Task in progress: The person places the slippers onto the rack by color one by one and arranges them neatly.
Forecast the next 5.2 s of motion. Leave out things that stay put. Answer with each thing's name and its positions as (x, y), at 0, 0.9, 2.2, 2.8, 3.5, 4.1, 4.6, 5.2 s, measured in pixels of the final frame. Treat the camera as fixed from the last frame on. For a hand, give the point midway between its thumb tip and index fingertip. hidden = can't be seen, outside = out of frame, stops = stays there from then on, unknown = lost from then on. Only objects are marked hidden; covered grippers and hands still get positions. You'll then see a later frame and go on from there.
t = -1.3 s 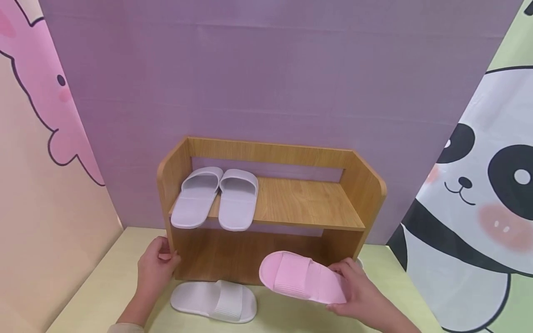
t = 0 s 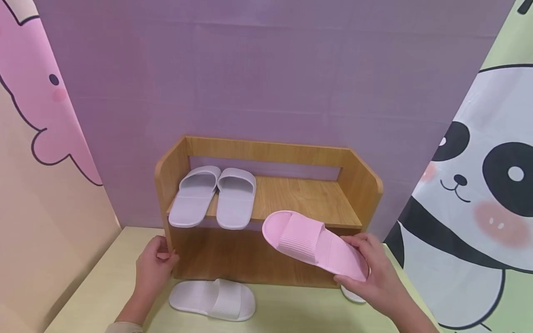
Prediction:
pink slipper: (314, 245) (320, 207) (321, 196) (321, 198) stops
right hand: (344, 257) (345, 222) (338, 209) (338, 214) (337, 213) (336, 212) (353, 231) (361, 249)

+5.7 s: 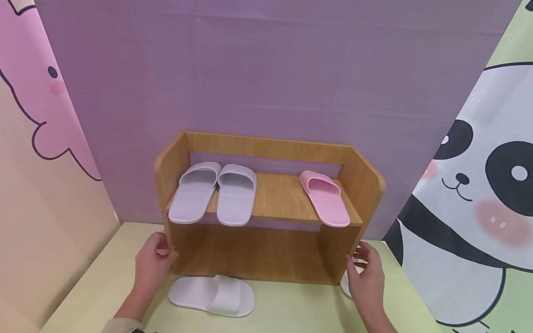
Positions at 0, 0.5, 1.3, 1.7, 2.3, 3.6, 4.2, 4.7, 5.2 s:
pink slipper: hidden hidden hidden hidden (159, 261) (159, 257) (158, 253) (152, 241) (146, 225)
left hand: (187, 241) (186, 242) (186, 241) (184, 240) (179, 247) (178, 263) (176, 261) (168, 249) (163, 239)

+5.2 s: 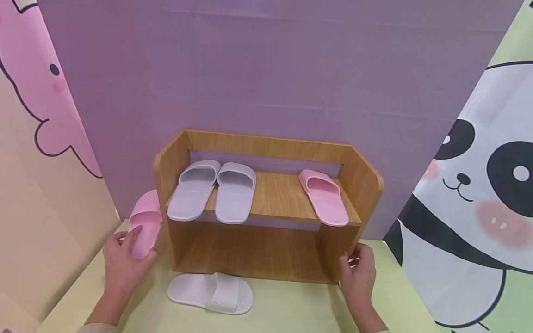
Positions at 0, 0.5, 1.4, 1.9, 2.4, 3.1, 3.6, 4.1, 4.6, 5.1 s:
pink slipper: (146, 223) (146, 214) (136, 194) (150, 192) (188, 191) (231, 191) (254, 186) (269, 183) (278, 182) (282, 184)
left hand: (162, 236) (163, 229) (156, 217) (168, 218) (198, 218) (237, 212) (260, 202) (276, 198) (285, 196) (291, 192)

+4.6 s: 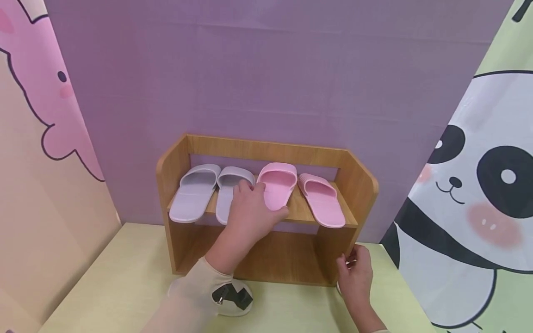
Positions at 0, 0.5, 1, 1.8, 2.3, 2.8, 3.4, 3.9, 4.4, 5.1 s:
pink slipper: (277, 185) (280, 186) (283, 189) (286, 192) (285, 193) stops
left hand: (284, 198) (289, 194) (294, 199) (299, 206) (299, 205) (292, 217) (259, 256) (237, 277) (227, 286) (212, 287)

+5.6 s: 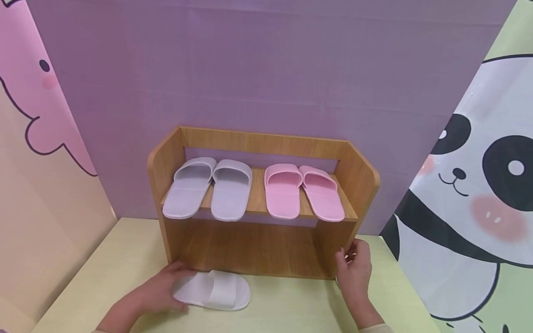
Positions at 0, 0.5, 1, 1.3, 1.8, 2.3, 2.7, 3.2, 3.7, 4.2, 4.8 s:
white slipper: (209, 290) (211, 290) (215, 293) (218, 292) (223, 287) (227, 276) (231, 268) (235, 254) (237, 245) (238, 241) (239, 238)
left hand: (207, 287) (205, 288) (209, 293) (212, 291) (216, 287) (220, 281) (225, 275) (231, 265) (237, 257) (241, 249) (243, 248)

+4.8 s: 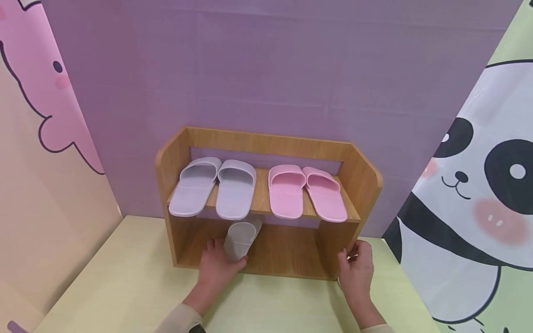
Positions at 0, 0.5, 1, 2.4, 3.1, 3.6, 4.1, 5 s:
white slipper: (242, 237) (241, 239) (242, 242) (243, 248) stops
left hand: (246, 247) (246, 249) (248, 251) (245, 260) (199, 251) (184, 236) (187, 231) (188, 234)
right hand: (355, 244) (354, 244) (355, 244) (355, 244) (354, 243) (354, 243) (355, 244) (353, 259)

